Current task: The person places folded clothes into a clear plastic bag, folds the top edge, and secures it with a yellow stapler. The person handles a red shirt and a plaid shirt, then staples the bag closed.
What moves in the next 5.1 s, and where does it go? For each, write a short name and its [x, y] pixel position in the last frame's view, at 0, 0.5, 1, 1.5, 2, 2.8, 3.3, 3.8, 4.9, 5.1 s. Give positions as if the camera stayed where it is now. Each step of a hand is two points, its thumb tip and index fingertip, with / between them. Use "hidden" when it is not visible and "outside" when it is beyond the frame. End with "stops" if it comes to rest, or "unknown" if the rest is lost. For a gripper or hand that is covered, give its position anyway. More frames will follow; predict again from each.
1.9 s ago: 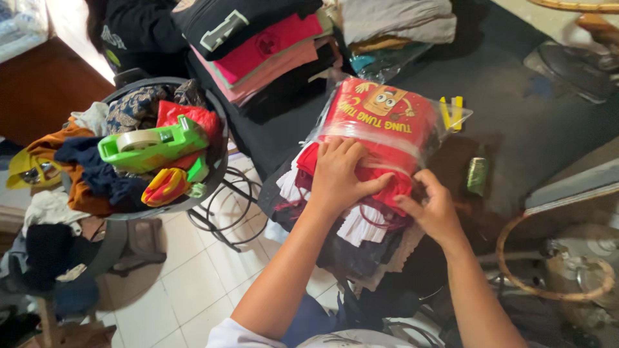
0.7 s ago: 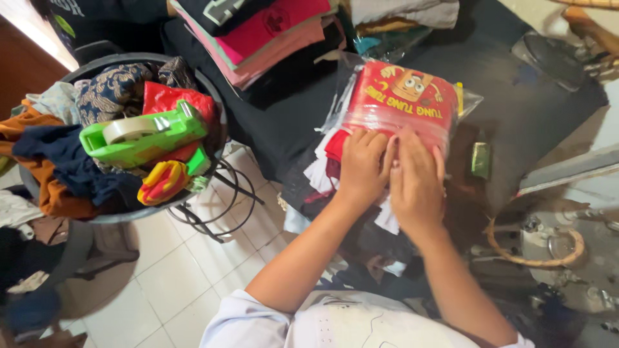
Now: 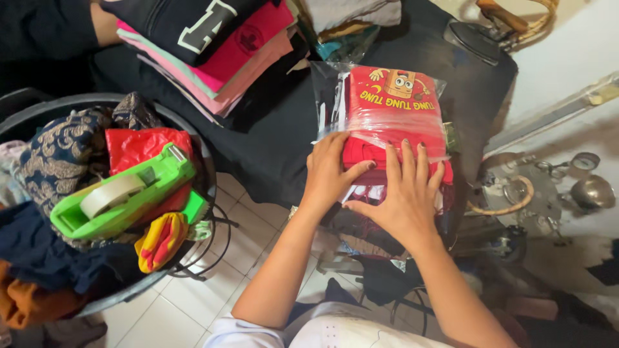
stack of folded clothes with red and plaid shirts: [389, 155] [390, 151] [388, 151] [378, 148] [379, 150] [386, 156] [392, 165] [403, 169] [409, 162] [416, 164]
clear plastic bag: [387, 111] [385, 110] [382, 113] [372, 105] [375, 114] [386, 115] [387, 120] [406, 127] stops
left hand: [368, 166]/[344, 135] [368, 167]/[344, 152] [339, 153]/[320, 129] [338, 159]/[317, 140] [335, 164]/[317, 148] [338, 151]/[333, 146] [360, 170]/[348, 157] [363, 173]/[355, 162] [344, 174]/[338, 174] [342, 173]/[337, 171]
right hand: [351, 205]/[391, 148] [349, 198]/[391, 151] [359, 194]/[385, 165] [338, 176]/[352, 142] [351, 179]/[352, 170] [404, 189]/[415, 178] [418, 205]/[435, 194] [424, 206]/[438, 191] [397, 197]/[409, 178] [393, 201]/[402, 188]

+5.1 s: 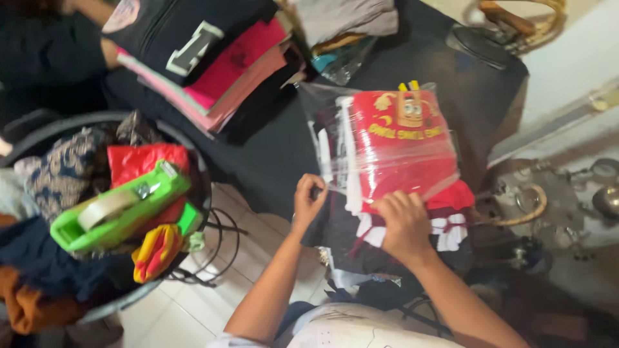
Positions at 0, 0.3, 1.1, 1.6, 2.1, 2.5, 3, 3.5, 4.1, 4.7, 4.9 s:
stack of folded clothes with red and plaid shirts: [395, 179] [415, 178] [405, 182] [402, 169] [406, 172] [379, 172] [374, 174] [377, 162] [364, 174] [352, 181] [348, 176]
clear plastic bag: [385, 143] [404, 138] [398, 140] [396, 142] [401, 140] [371, 139] [366, 143] [378, 123] [368, 137] [355, 139] [351, 136]
left hand: [325, 187]/[319, 185] [408, 153]/[414, 122] [433, 191]/[426, 131] [429, 204]/[411, 145] [443, 202]/[453, 172] [461, 191]/[438, 183] [453, 196]/[445, 180] [409, 152]/[415, 132] [416, 201]/[419, 187] [433, 194]/[437, 184] [423, 196]/[422, 187]
right hand: [367, 218]/[375, 206] [367, 220]/[374, 207] [446, 179]/[446, 169] [446, 203]/[453, 196] [445, 194]/[453, 188] [454, 191]/[446, 183] [420, 203]/[415, 183] [405, 200]/[418, 169] [426, 230]/[419, 216] [390, 200]/[377, 188] [390, 189]/[378, 177]

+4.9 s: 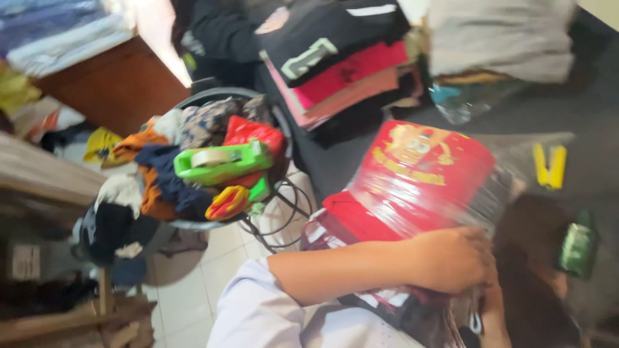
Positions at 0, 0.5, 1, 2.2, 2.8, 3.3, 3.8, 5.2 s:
stack of folded clothes with red and plaid shirts: [411, 217] [395, 207] [340, 187] [379, 198] [379, 206] [450, 222] [419, 217] [383, 214]
clear plastic bag: [435, 179] [414, 170] [358, 146] [400, 150] [398, 160] [487, 167] [455, 145] [404, 133]
left hand: [470, 286]/[479, 277] [435, 283]/[448, 273] [338, 223]/[359, 205] [387, 241]/[421, 226] [414, 254]/[440, 241] [492, 261]/[529, 258] [389, 186]/[415, 192] [350, 149]/[347, 144]
right hand: [459, 257]/[458, 235] [493, 263]/[508, 239] [376, 242]/[425, 204] [448, 264]/[444, 225] [411, 227]/[409, 213] [531, 287]/[525, 261] [445, 235]/[506, 212] [328, 195]/[353, 160]

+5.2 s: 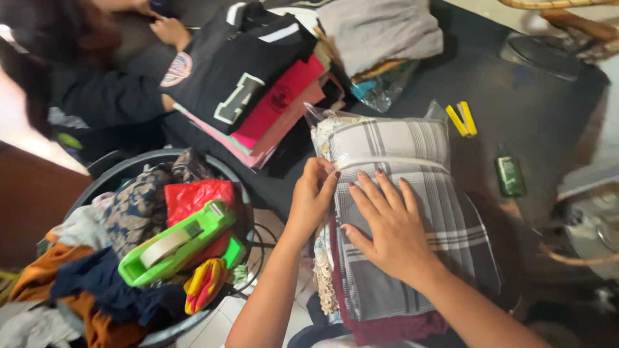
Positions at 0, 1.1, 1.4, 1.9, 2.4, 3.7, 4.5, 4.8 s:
stack of folded clothes with red and plaid shirts: [401, 222] [426, 226] [420, 218] [410, 221] [418, 227] [394, 228] [412, 221] [398, 218]
clear plastic bag: [385, 143] [419, 159] [411, 153] [412, 174] [415, 182] [397, 190] [404, 177] [388, 175]
left hand: [335, 176]/[329, 172] [378, 202]/[365, 203] [377, 213]/[359, 216] [370, 260]/[354, 267] [407, 233]/[413, 208] [449, 258]/[457, 231] [367, 174]/[357, 152] [336, 172]/[302, 163]
right hand: [346, 229]/[354, 186] [426, 196]/[419, 187] [424, 185]/[423, 180] [439, 244]/[436, 237] [426, 273]/[420, 260] [465, 247]/[458, 243] [454, 180]/[451, 183] [443, 178]/[426, 169]

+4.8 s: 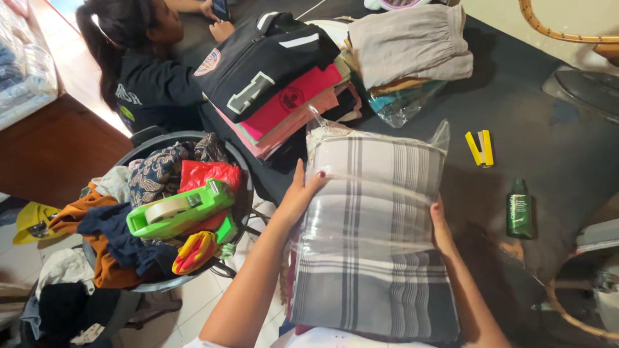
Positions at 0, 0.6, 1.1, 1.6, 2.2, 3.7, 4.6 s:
stack of folded clothes with red and plaid shirts: [372, 232] [365, 250] [369, 231] [372, 248] [367, 243] [368, 250] [370, 241]
clear plastic bag: [372, 189] [369, 214] [368, 187] [373, 212] [366, 205] [372, 218] [384, 213]
left hand: [321, 175]/[298, 161] [314, 261]/[285, 211] [300, 174]/[302, 171] [303, 223]/[297, 199] [291, 263]/[284, 223] [300, 293]/[296, 286] [438, 252]/[433, 229]
right hand: [438, 205]/[428, 194] [433, 295]/[434, 259] [433, 191]/[431, 179] [431, 243]/[433, 218] [436, 284]/[443, 247] [414, 286]/[415, 282] [410, 307]/[410, 299]

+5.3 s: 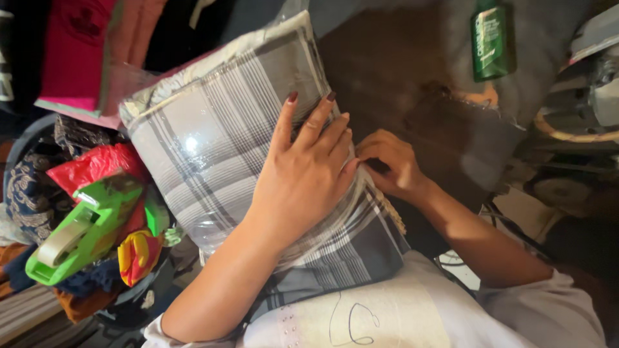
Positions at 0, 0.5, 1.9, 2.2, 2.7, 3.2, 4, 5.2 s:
stack of folded clothes with red and plaid shirts: [263, 174] [262, 174] [253, 208] [258, 200] [247, 204] [235, 215] [302, 173] [337, 181]
clear plastic bag: [247, 145] [245, 144] [228, 170] [239, 167] [233, 179] [211, 178] [278, 130] [299, 85]
left hand: [353, 165]/[346, 134] [353, 164]/[341, 132] [234, 281]/[219, 275] [255, 298]/[244, 300] [232, 318]/[235, 305] [168, 199]/[130, 152] [222, 144]/[248, 129] [287, 198]/[286, 178]
right hand: [357, 165]/[362, 157] [358, 151]/[362, 145] [357, 214]/[344, 213] [364, 224]/[357, 223] [361, 252]/[353, 246] [217, 222]/[172, 153] [281, 230]/[249, 182] [379, 324]/[395, 233]

